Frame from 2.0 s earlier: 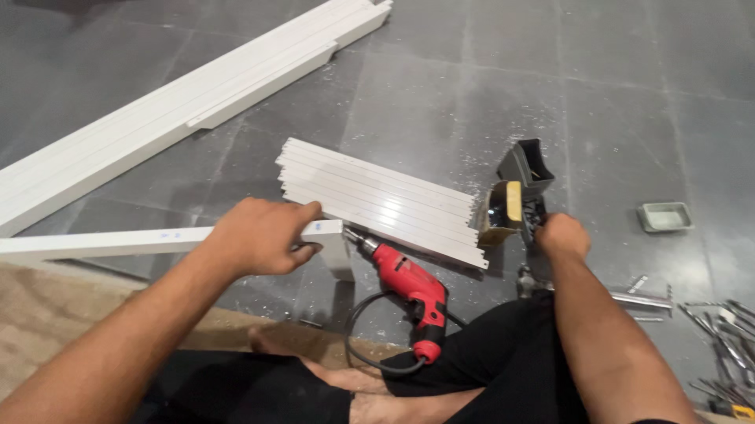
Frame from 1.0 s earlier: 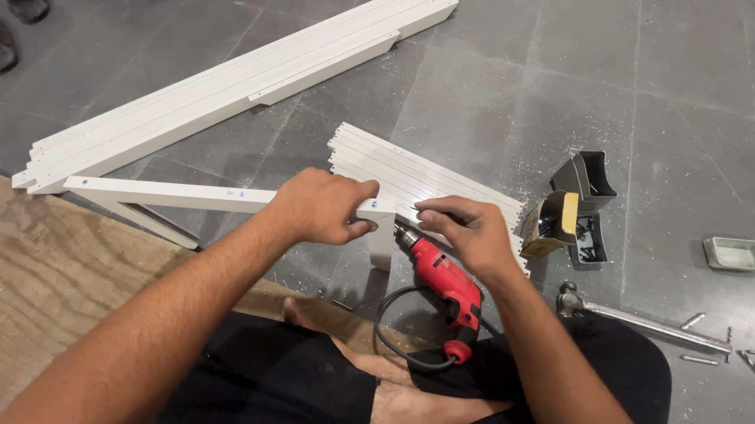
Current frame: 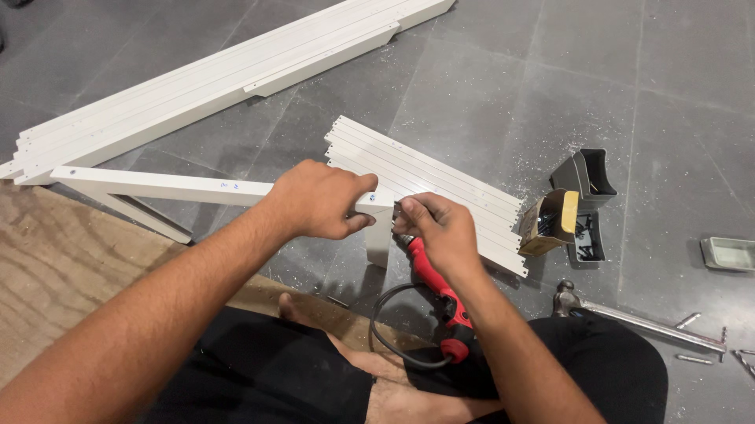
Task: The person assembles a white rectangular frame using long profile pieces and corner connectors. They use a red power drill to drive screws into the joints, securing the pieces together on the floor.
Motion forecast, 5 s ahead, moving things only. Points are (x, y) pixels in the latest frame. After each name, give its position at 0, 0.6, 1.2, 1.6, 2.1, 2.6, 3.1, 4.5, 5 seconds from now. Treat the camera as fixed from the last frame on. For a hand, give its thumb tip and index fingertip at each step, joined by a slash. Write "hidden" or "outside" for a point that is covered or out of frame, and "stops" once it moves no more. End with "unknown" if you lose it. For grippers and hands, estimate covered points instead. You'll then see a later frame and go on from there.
red power drill: (439, 283) (439, 283) (443, 271) (472, 249) (534, 245) (539, 263) (540, 256) stops
right hand: (407, 200)/(398, 205) (403, 201)/(398, 214) (461, 263)/(455, 279) (488, 268)/(482, 248) (576, 265)/(532, 242) (586, 283)/(535, 255) (587, 276)/(537, 251) (589, 265)/(543, 237) (585, 279)/(545, 249)

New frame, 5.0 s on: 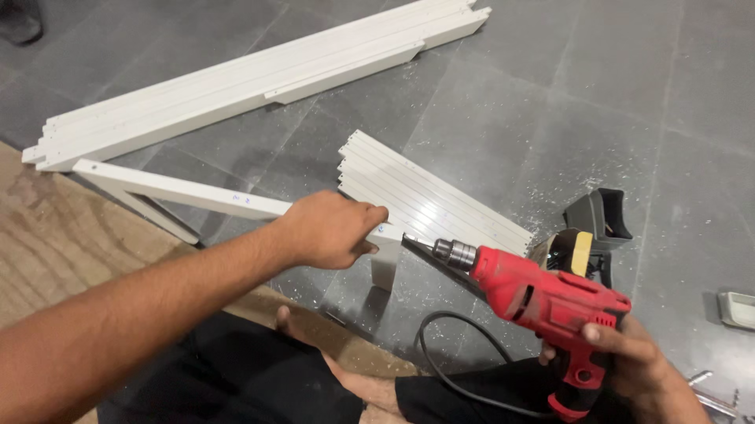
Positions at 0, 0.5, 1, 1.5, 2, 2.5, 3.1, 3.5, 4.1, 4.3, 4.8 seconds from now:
white rectangular frame: (238, 203) (237, 206) (231, 210) (228, 207) (228, 207) (231, 201) (232, 201) (231, 200) (229, 202) (227, 200) (71, 166)
red power drill: (552, 302) (623, 260) (570, 223) (508, 142) (508, 147) (493, 139) (486, 143) (487, 142) (566, 165) (576, 270) (438, 296)
left hand: (371, 251)/(369, 222) (373, 252)/(368, 226) (369, 258)/(361, 237) (368, 258)/(367, 235) (367, 258)/(367, 233) (367, 253)/(365, 227) (366, 254)/(366, 229) (368, 252)/(367, 227) (356, 254)/(372, 222) (365, 253)/(370, 221) (262, 210)/(280, 188)
right hand: (592, 333)/(553, 293) (651, 324)/(635, 245) (529, 288)/(546, 213) (415, 188)/(469, 139) (422, 183)/(471, 132) (417, 188)/(464, 133) (419, 171)/(460, 114) (411, 194)/(448, 134) (542, 196)/(563, 161) (608, 301)/(570, 290) (449, 296)/(441, 306)

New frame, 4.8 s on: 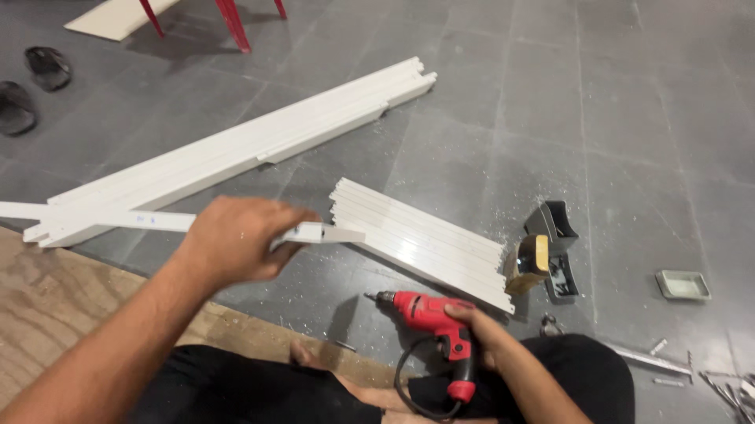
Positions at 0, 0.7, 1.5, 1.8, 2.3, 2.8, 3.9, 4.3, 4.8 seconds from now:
white rectangular frame: (153, 221) (223, 299) (165, 209) (182, 172) (65, 106) (63, 104) (127, 187) (164, 230) (172, 234)
red power drill: (436, 320) (391, 293) stops
short white mitered profile piece: (323, 133) (323, 133) (323, 133) (323, 133) (327, 124) (335, 139) (353, 149) (357, 192) (302, 229)
left hand: (298, 243)/(311, 223) (328, 334)/(350, 317) (181, 156)/(164, 117) (171, 158)/(188, 130) (185, 156)/(196, 157) (191, 155)/(198, 157) (217, 196)/(224, 168) (245, 202)/(255, 169) (266, 206)/(261, 174)
right hand: (449, 310)/(443, 321) (368, 242)/(370, 226) (394, 278)/(382, 265) (335, 181)/(333, 175) (277, 160)/(287, 141) (284, 162)/(306, 147) (334, 202)/(351, 189) (322, 207)/(327, 193) (284, 233)/(284, 215)

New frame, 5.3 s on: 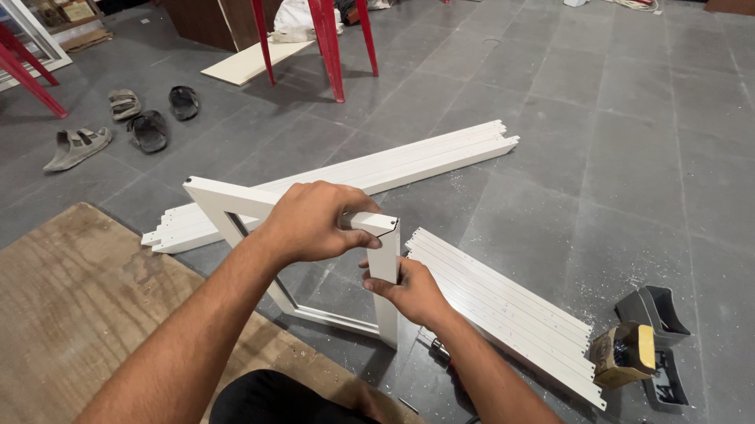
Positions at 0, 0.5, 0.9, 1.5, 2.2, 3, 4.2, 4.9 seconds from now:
white rectangular frame: (301, 269) (309, 267) (312, 265) (314, 266) (313, 268) (337, 274) (319, 275) (318, 277)
short white mitered profile piece: (386, 283) (402, 279) (402, 279) (402, 282) (405, 294) (436, 294) (430, 306) (422, 312)
left hand: (377, 251)/(373, 221) (381, 249)/(378, 219) (387, 246)/(382, 216) (388, 244)/(383, 216) (388, 242)/(383, 214) (369, 241)/(359, 211) (385, 246)/(382, 214) (381, 252)/(379, 215)
right hand: (365, 285)/(366, 270) (375, 282)/(372, 263) (375, 282)/(372, 264) (375, 283)/(370, 268) (375, 282)/(373, 270) (629, 344)/(629, 332) (624, 351)/(621, 341) (492, 322)/(491, 316)

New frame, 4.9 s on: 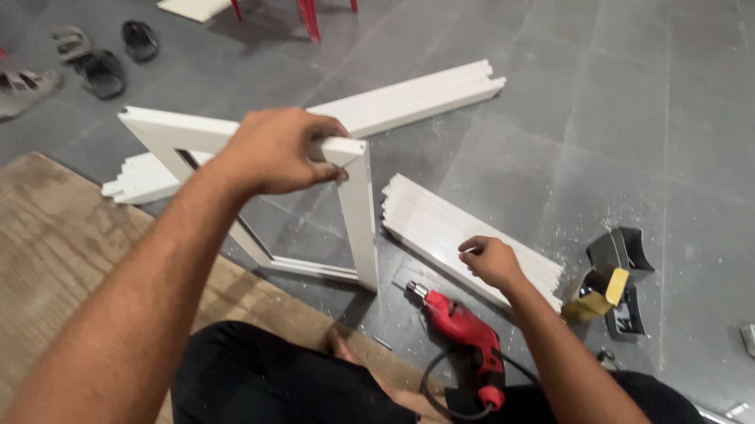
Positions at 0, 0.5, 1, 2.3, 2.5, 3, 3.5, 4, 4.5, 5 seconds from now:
white rectangular frame: (277, 206) (271, 197) (270, 194) (256, 197) (263, 197) (274, 201) stops
short white mitered profile piece: (361, 221) (357, 215) (354, 212) (386, 207) (382, 204) (365, 216) stops
long silver screw: hidden hidden hidden hidden hidden hidden (408, 180) (392, 157) (384, 161) (381, 161)
right hand: (463, 257)/(462, 251) (391, 336)/(396, 335) (388, 321)/(388, 313) (385, 192)/(390, 176) (383, 192)/(389, 175) (358, 197)/(364, 179) (409, 165)/(414, 144) (417, 156)/(416, 151) (391, 165)/(392, 158) (388, 166)/(389, 158)

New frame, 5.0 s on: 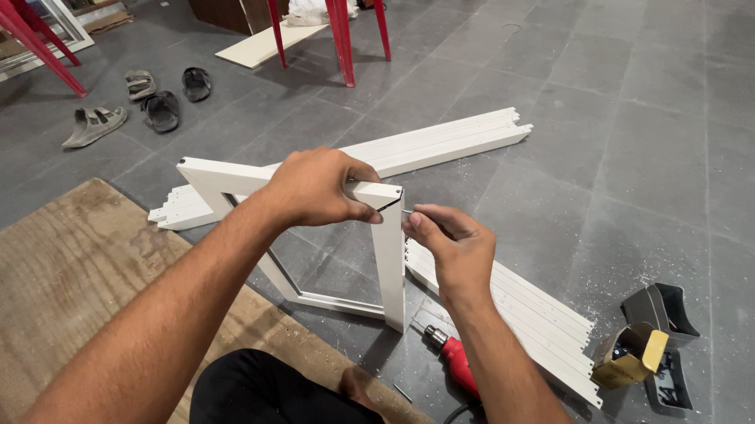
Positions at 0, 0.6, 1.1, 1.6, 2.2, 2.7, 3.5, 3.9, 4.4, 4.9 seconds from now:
white rectangular frame: (307, 247) (314, 249) (332, 251) (335, 250) (337, 250) (325, 253) (311, 248) (305, 246) (310, 248) (314, 253)
red power drill: (460, 367) (460, 367) (460, 367) (460, 367) (460, 367) (460, 367) (480, 371) (475, 350) (606, 316) (588, 317)
short white mitered profile piece: (390, 265) (395, 269) (407, 272) (406, 275) (410, 276) (404, 278) (398, 270) (393, 273) (394, 276) (398, 280)
long silver screw: (409, 212) (409, 218) (411, 223) (406, 225) (410, 220) (415, 218) (425, 210) (421, 216) (416, 224) (420, 225)
left hand: (376, 228)/(373, 193) (369, 229)/(373, 197) (364, 227)/(371, 204) (358, 227)/(368, 204) (367, 230)/(376, 206) (377, 232)/(377, 208) (390, 227)/(379, 195) (379, 231)/(379, 200) (373, 234)/(379, 205) (375, 237)/(378, 208)
right hand: (416, 217)/(418, 209) (414, 225)/(417, 216) (417, 229)/(418, 220) (413, 233)/(413, 226) (414, 226)/(413, 221) (420, 219)/(426, 216) (503, 379)/(519, 401) (498, 367)/(497, 362) (645, 368)/(625, 306) (629, 366)/(611, 304)

